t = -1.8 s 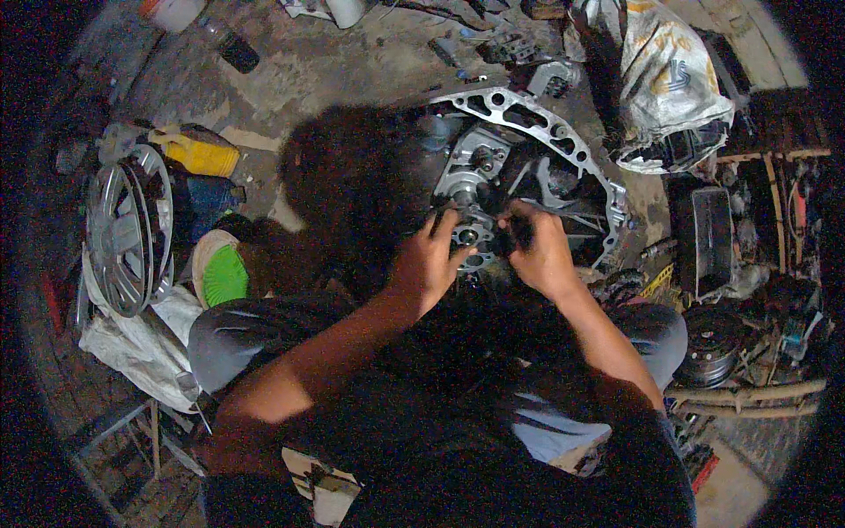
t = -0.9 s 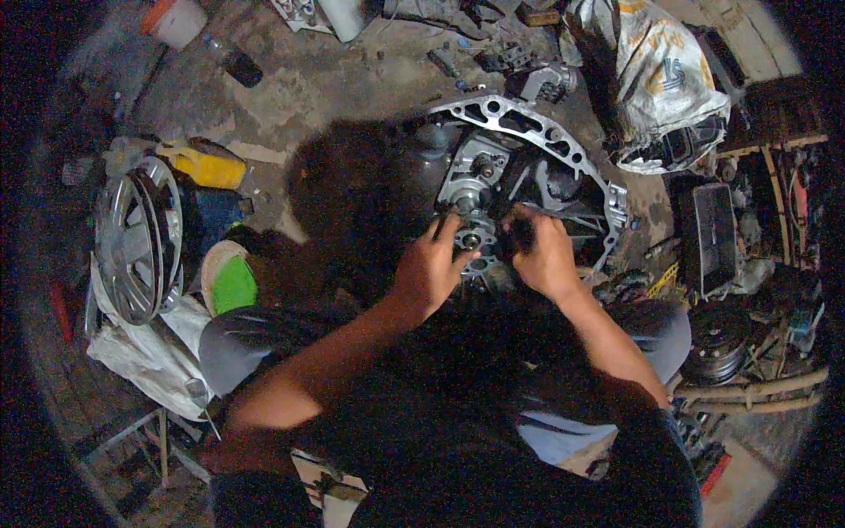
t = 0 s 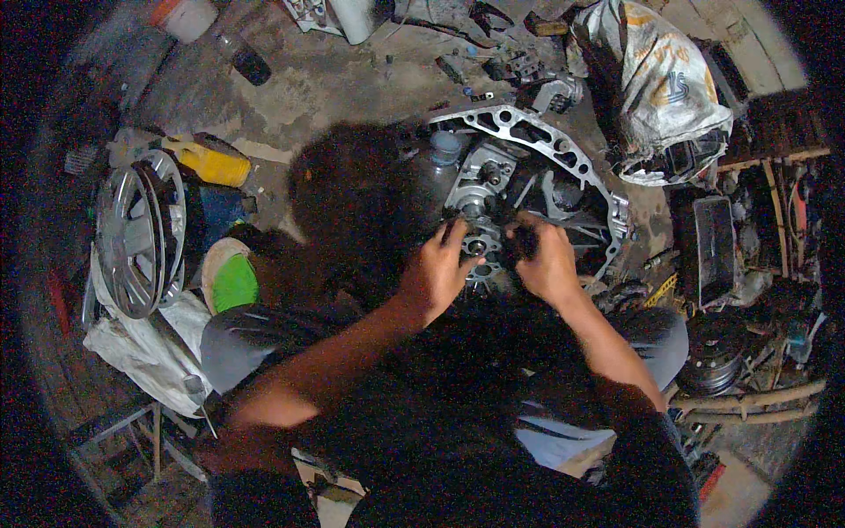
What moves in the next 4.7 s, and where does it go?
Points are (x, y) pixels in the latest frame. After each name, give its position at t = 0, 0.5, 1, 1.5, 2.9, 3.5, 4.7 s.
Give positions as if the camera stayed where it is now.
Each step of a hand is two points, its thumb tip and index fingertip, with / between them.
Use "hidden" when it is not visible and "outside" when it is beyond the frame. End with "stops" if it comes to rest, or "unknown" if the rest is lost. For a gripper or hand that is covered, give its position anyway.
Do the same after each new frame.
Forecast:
silver aluminium cylinder block with round bores: (479, 248) (479, 248) (473, 247) (478, 245) (475, 243) (477, 239) (480, 230)
thin dark scraping tool: (522, 242) (521, 241) (507, 231) (519, 253) (514, 256) (515, 269) (507, 264)
left hand: (483, 260)/(462, 223) (480, 261)/(461, 223) (478, 259)/(461, 221) (479, 256)/(462, 220) (478, 256)/(461, 222) (474, 259)/(459, 217) (471, 248)/(466, 208)
right hand: (517, 256)/(516, 213) (520, 252)/(514, 220) (508, 249)/(508, 209) (513, 258)/(509, 234) (511, 259)/(511, 229) (511, 269)/(521, 244) (492, 263)/(501, 247)

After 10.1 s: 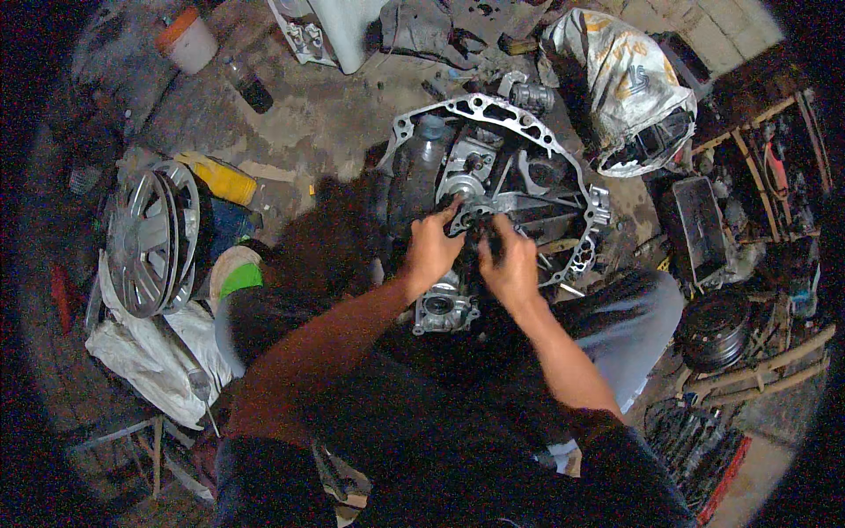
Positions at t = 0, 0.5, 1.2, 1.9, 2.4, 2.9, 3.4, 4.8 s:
thin dark scraping tool: (494, 243) (491, 243) (496, 233) (497, 226) (502, 222) (496, 227) (494, 231) (518, 219)
left hand: (466, 232)/(458, 199) (465, 234)/(455, 201) (465, 234)/(452, 204) (463, 234)/(455, 200) (464, 234)/(454, 200) (464, 234)/(455, 201) (464, 233)/(455, 200) (461, 251)/(452, 198)
right hand: (487, 237)/(496, 213) (486, 236)/(491, 214) (489, 229)/(493, 210) (491, 231)/(486, 213) (494, 229)/(490, 211) (490, 237)/(487, 213) (495, 229)/(490, 208) (522, 229)/(520, 188)

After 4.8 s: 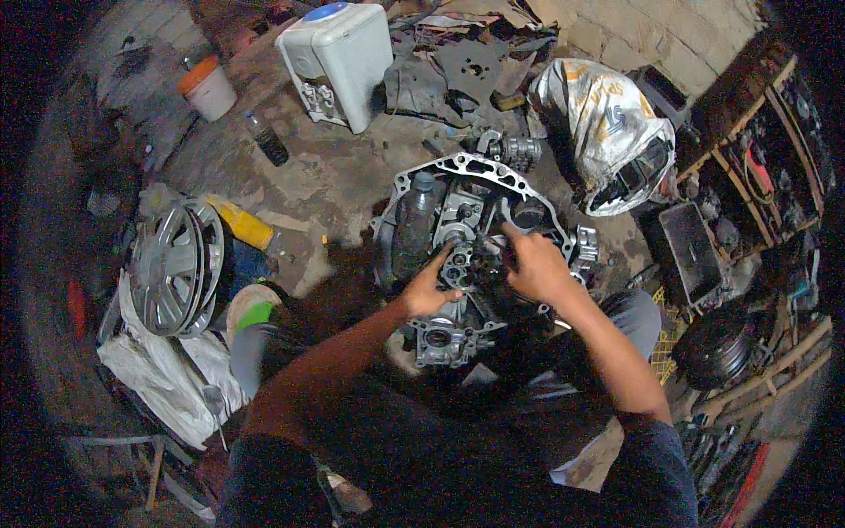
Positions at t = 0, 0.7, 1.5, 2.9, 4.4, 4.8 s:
thin dark scraping tool: (506, 256) (489, 253) (480, 246) (468, 242) (494, 232) (502, 230)
left hand: (459, 289)/(451, 242) (458, 259)/(447, 250) (453, 260)/(442, 263) (456, 265)/(446, 254) (467, 283)/(443, 265) (459, 285)/(441, 280)
right hand: (509, 264)/(506, 230) (486, 264)/(487, 240) (485, 260)/(482, 241) (476, 250)/(485, 232) (497, 245)/(497, 227) (500, 237)/(495, 225)

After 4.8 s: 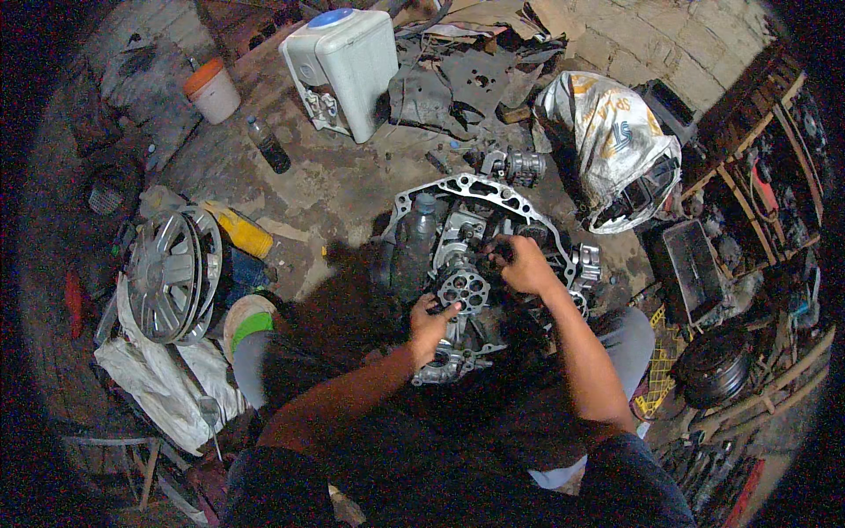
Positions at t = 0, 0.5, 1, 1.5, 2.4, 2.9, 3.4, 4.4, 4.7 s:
silver aluminium cylinder block with round bores: (463, 290) (469, 292) (483, 260) (522, 187) (492, 195) (481, 215) (487, 224) stops
thin dark scraping tool: (502, 251) (518, 251) (572, 238) (677, 175) (585, 233) (558, 259) (558, 267) (567, 264) (537, 293)
left hand: (458, 305)/(439, 299) (461, 311)/(442, 289) (450, 288)/(440, 241) (482, 221)/(478, 168) (501, 223)/(474, 177) (491, 241)/(469, 196) (493, 249)/(475, 207) (504, 250)/(478, 222) (498, 250)/(473, 222)
right hand: (500, 258)/(495, 246) (508, 256)/(508, 244) (555, 236)/(551, 228) (654, 166)/(648, 136) (554, 216)/(554, 193) (531, 241)/(534, 221) (528, 253)/(532, 241) (533, 245)/(539, 224) (519, 260)/(521, 233)

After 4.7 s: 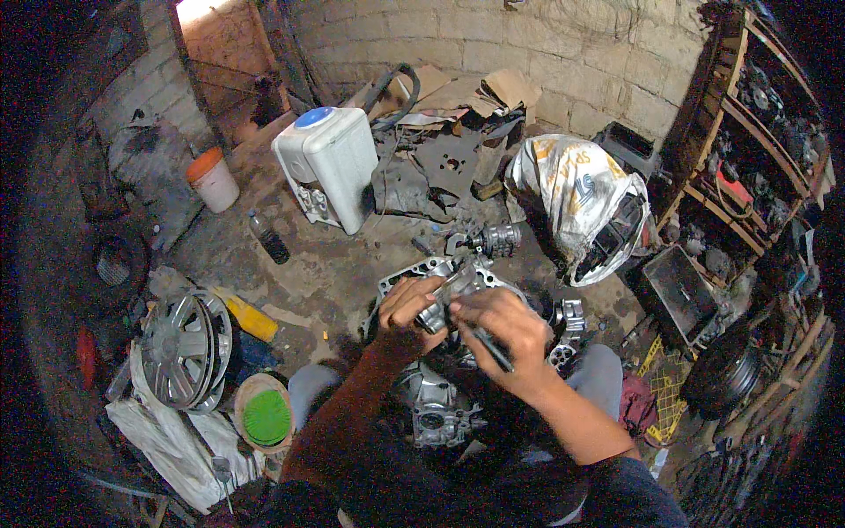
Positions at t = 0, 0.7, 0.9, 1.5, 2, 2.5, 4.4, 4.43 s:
thin dark scraping tool: (488, 345) (492, 344) (505, 328) (502, 350) (505, 324) (506, 324) (511, 300) (516, 302)
left hand: (461, 317)/(428, 297) (462, 319)/(433, 302) (465, 318)/(435, 299) (468, 334)/(446, 307) (454, 326)/(429, 299) (459, 318)/(426, 288) (434, 295)/(428, 293) (433, 295)/(428, 293)
right hand: (472, 321)/(465, 299) (478, 319)/(474, 303) (477, 318)/(474, 291) (480, 323)/(478, 307) (476, 320)/(474, 305) (480, 315)/(480, 306) (482, 299)/(485, 290) (483, 298)/(486, 288)

